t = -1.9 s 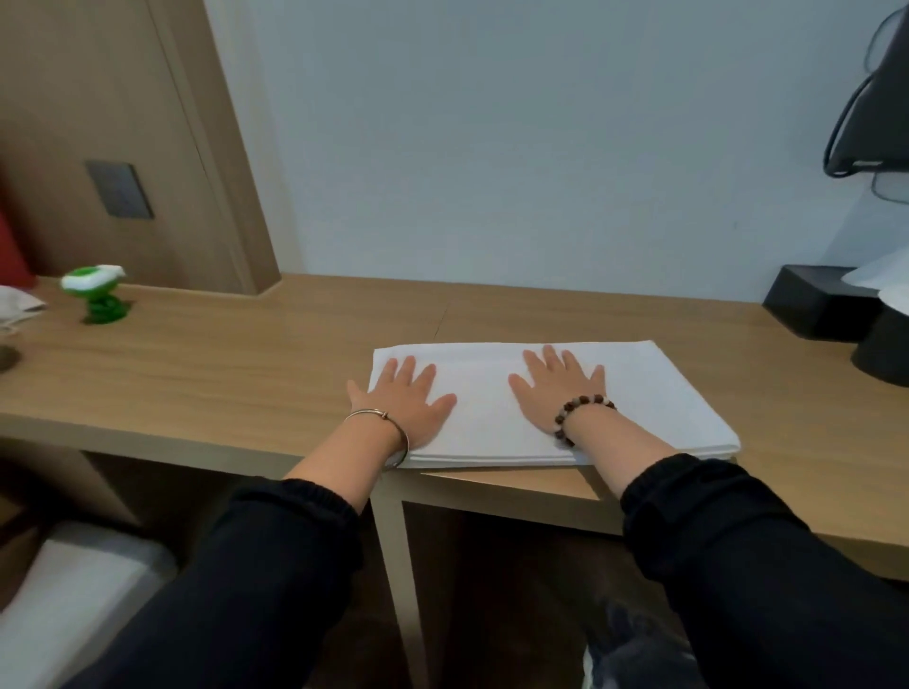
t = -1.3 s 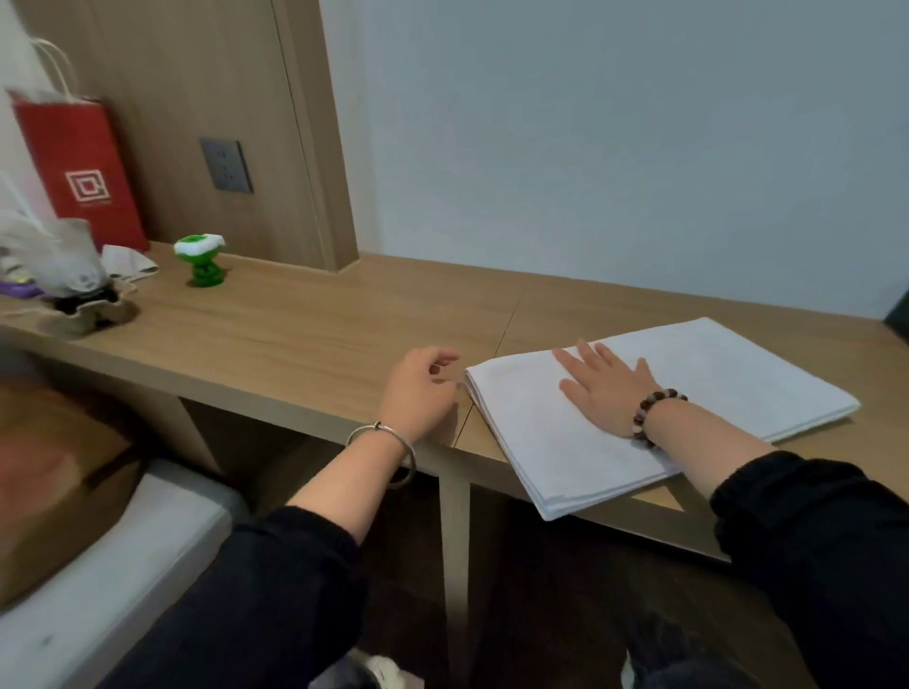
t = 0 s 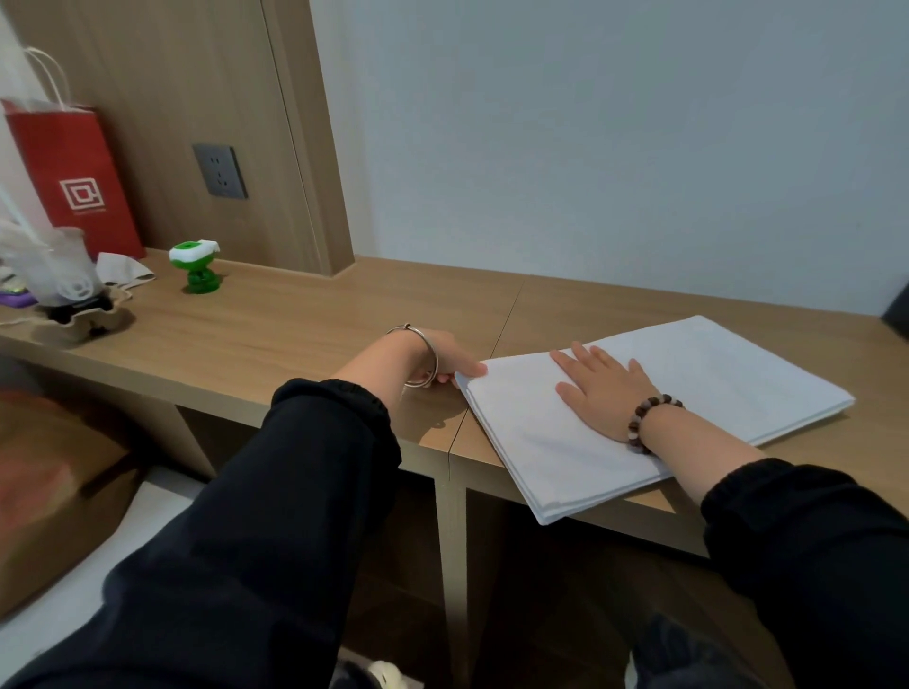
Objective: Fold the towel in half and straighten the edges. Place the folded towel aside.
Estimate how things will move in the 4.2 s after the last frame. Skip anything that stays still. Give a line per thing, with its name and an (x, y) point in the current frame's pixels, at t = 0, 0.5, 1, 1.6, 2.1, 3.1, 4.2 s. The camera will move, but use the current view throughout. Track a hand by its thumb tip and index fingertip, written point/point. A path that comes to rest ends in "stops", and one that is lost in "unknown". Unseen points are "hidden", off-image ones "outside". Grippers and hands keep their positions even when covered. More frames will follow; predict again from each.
white towel: (639, 406) (631, 411) (621, 411) (577, 426) (604, 431) (151, 347) hidden
left hand: (483, 369)/(457, 382) (490, 348)/(489, 328) (509, 381)/(496, 351) (516, 355)/(510, 347) (505, 374)/(494, 364) outside/(5, 376) unknown
right hand: (560, 380)/(554, 349) (559, 365)/(552, 339) (699, 378)/(711, 357) (587, 367)/(584, 345) (629, 375)/(659, 369) (236, 295)/(233, 294) outside

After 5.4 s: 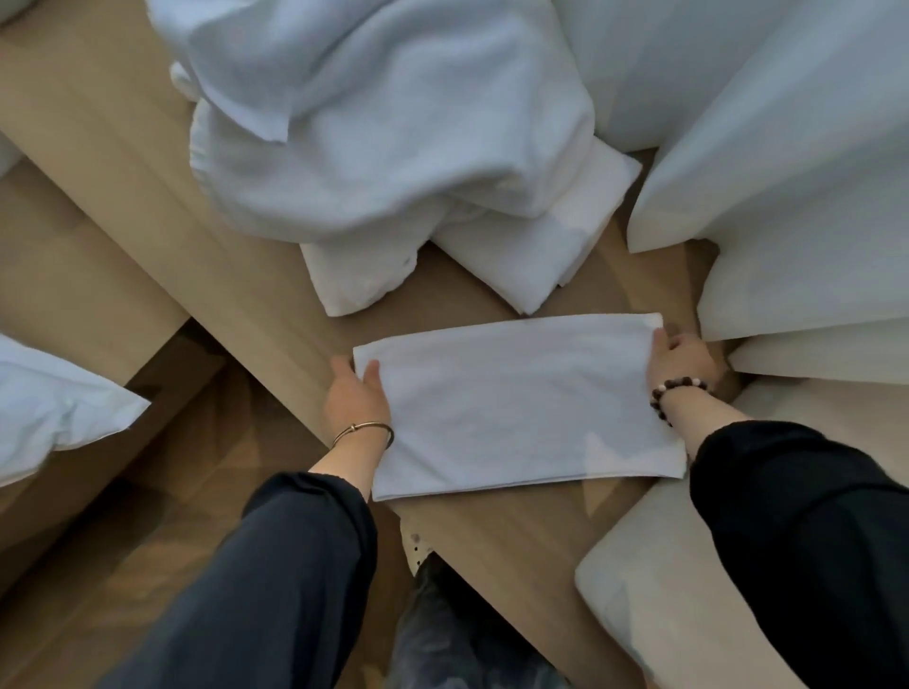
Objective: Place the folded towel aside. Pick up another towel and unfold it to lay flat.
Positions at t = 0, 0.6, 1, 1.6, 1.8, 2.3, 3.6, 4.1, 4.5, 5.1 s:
white towel: (376, 99) (376, 99) (376, 99) (387, 44) outside hidden hidden hidden outside hidden
left hand: (367, 359)/(350, 366) (438, 329)/(427, 241) (264, 43)/outside outside unknown
right hand: (666, 326)/(670, 350) (569, 291)/(589, 248) (388, 29)/outside outside unknown

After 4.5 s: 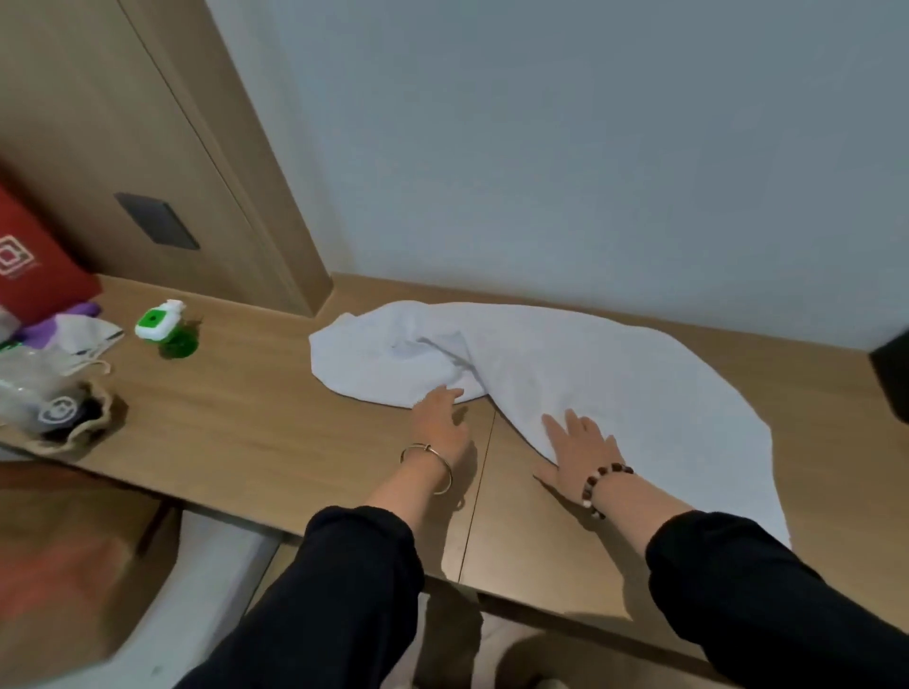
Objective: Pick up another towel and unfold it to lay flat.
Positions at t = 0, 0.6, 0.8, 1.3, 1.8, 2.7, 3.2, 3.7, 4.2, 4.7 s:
white towel: (582, 384) (584, 367) (587, 376) (564, 470) (545, 485) (532, 467) (536, 474) (535, 469) (532, 503) (549, 521)
left hand: (458, 420)/(457, 388) (437, 403)/(445, 392) (410, 416)/(421, 405) (368, 495)/(387, 449) (403, 499)/(413, 479) (534, 479)/(528, 439) (533, 478)/(528, 438) (528, 459)/(520, 422) (596, 491)/(567, 444) (572, 467)/(556, 429)
right hand: (535, 461)/(547, 411) (542, 413)/(538, 398) (565, 420)/(557, 407) (587, 490)/(577, 470) (561, 531)/(553, 515) (690, 419)/(705, 434) (713, 418)/(715, 431) (653, 487)/(657, 445) (804, 515)/(818, 502) (838, 530)/(860, 493)

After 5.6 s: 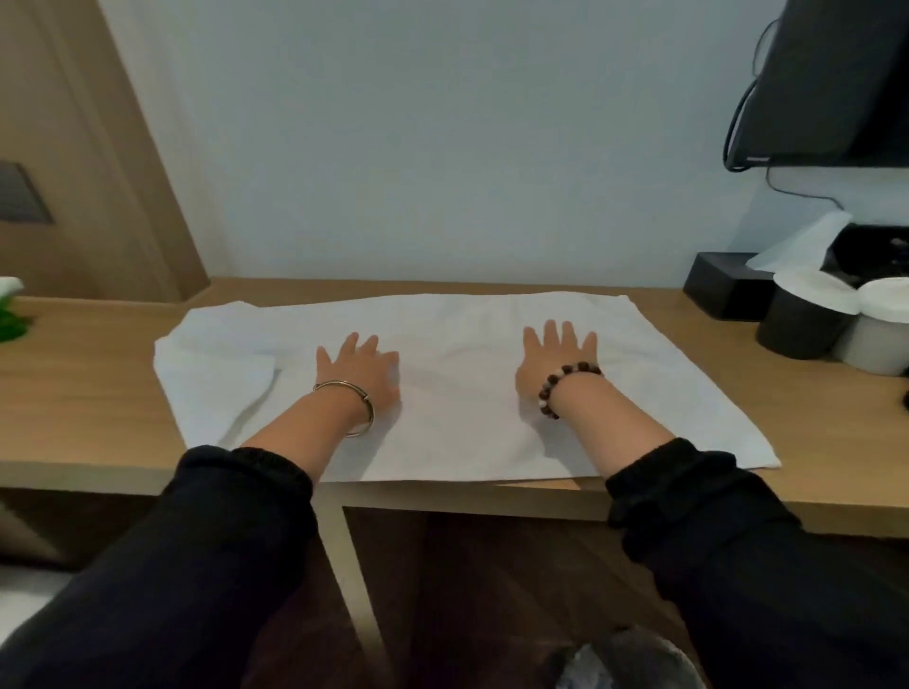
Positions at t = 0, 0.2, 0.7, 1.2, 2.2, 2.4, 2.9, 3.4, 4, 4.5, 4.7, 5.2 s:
white towel: (454, 388) (454, 388) (364, 379) (386, 367) (359, 383) (355, 382) (323, 391) (416, 378) (416, 378) (416, 378) (408, 387) (454, 387)
left hand: (393, 378)/(396, 351) (300, 391)/(289, 366) (134, 400)/(95, 353) (220, 368)/(207, 338) (235, 367)/(208, 347) (234, 366)/(207, 347) (237, 368)/(209, 348) (239, 374)/(219, 355) (234, 375)/(218, 356) (177, 418)/(175, 422) (49, 440)/(25, 422) (167, 352)/(174, 361)
right hand: (528, 361)/(534, 323) (381, 369)/(395, 336) (310, 383)/(320, 357) (300, 365)/(336, 374) (286, 318)/(308, 333) (285, 323)/(306, 334) (283, 263)/(276, 248) (311, 333)/(322, 315) (340, 363)/(348, 341) (332, 353)/(338, 324) (290, 390)/(311, 362) (368, 321)/(368, 331)

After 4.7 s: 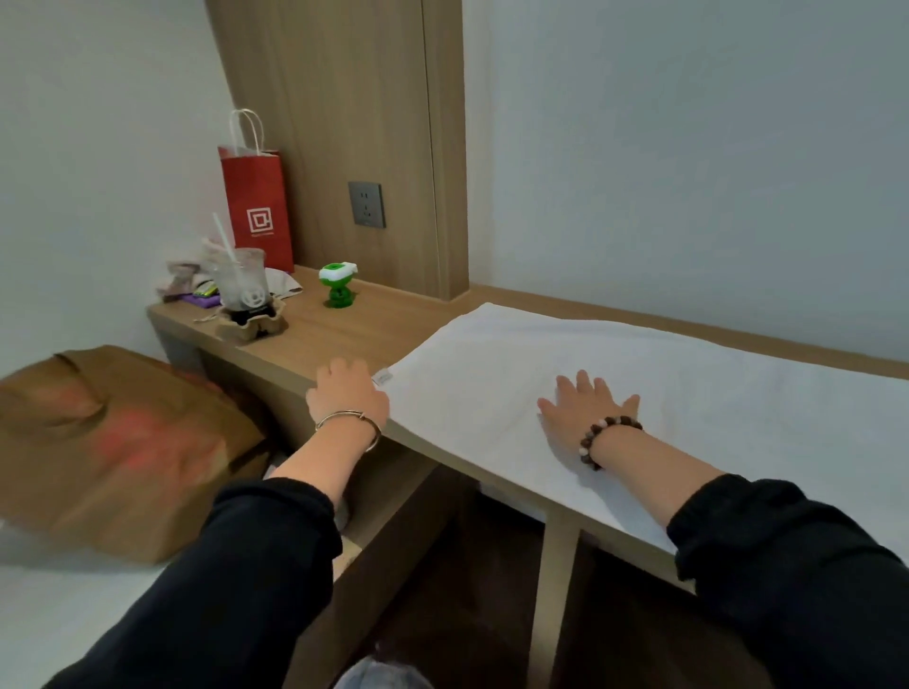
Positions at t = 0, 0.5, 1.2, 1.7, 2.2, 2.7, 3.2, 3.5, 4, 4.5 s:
white towel: (675, 433) (739, 451) (794, 470) (792, 500) (725, 527) (700, 524) (690, 515) (690, 512) (686, 509) (680, 505)
left hand: (373, 389)/(362, 371) (469, 343)/(474, 353) (657, 479)/(661, 442) (600, 441)/(627, 454) (623, 389)/(594, 388) (636, 408)/(632, 371) (634, 407)/(635, 371) (634, 408)/(636, 371) (634, 408)/(635, 371) (645, 411)/(631, 381)
right hand: (544, 400)/(561, 378) (638, 353)/(629, 362) (647, 374)/(663, 400) (763, 379)/(755, 342) (730, 428)/(748, 452) (823, 372)/(788, 359) (833, 372)/(859, 372) (856, 386)/(855, 372) (843, 380)/(880, 407) (709, 420)/(726, 397)

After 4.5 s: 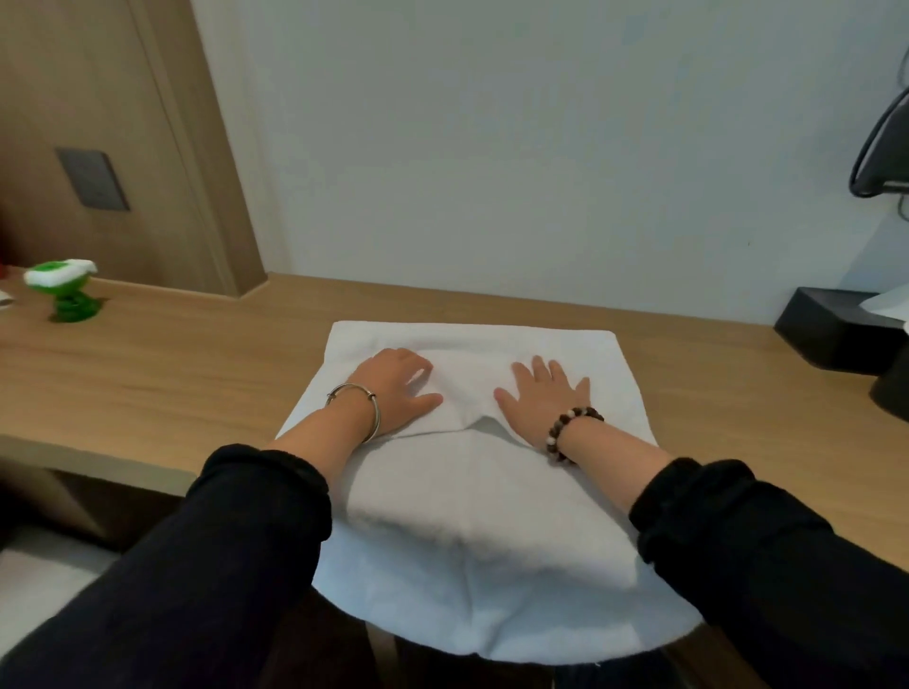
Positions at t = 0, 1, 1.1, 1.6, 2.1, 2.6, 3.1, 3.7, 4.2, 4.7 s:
white towel: (483, 476) (480, 474) (484, 466) (490, 437) (480, 432) (479, 445) (484, 410) (487, 380) (493, 411) (496, 421)
left hand: (440, 393)/(429, 363) (408, 429)/(410, 389) (414, 413)/(414, 376) (430, 361)/(425, 335) (375, 313)/(414, 294) (368, 431)/(389, 409) (398, 392)/(410, 366) (376, 357)/(401, 335) (348, 341)/(375, 316) (362, 468)/(374, 432)
right hand: (497, 390)/(514, 364) (500, 430)/(515, 384) (499, 413)/(514, 371) (507, 366)/(518, 332) (554, 323)/(541, 313) (583, 407)/(571, 403) (557, 393)/(555, 363) (571, 366)/(558, 343) (639, 336)/(602, 307) (559, 473)/(540, 431)

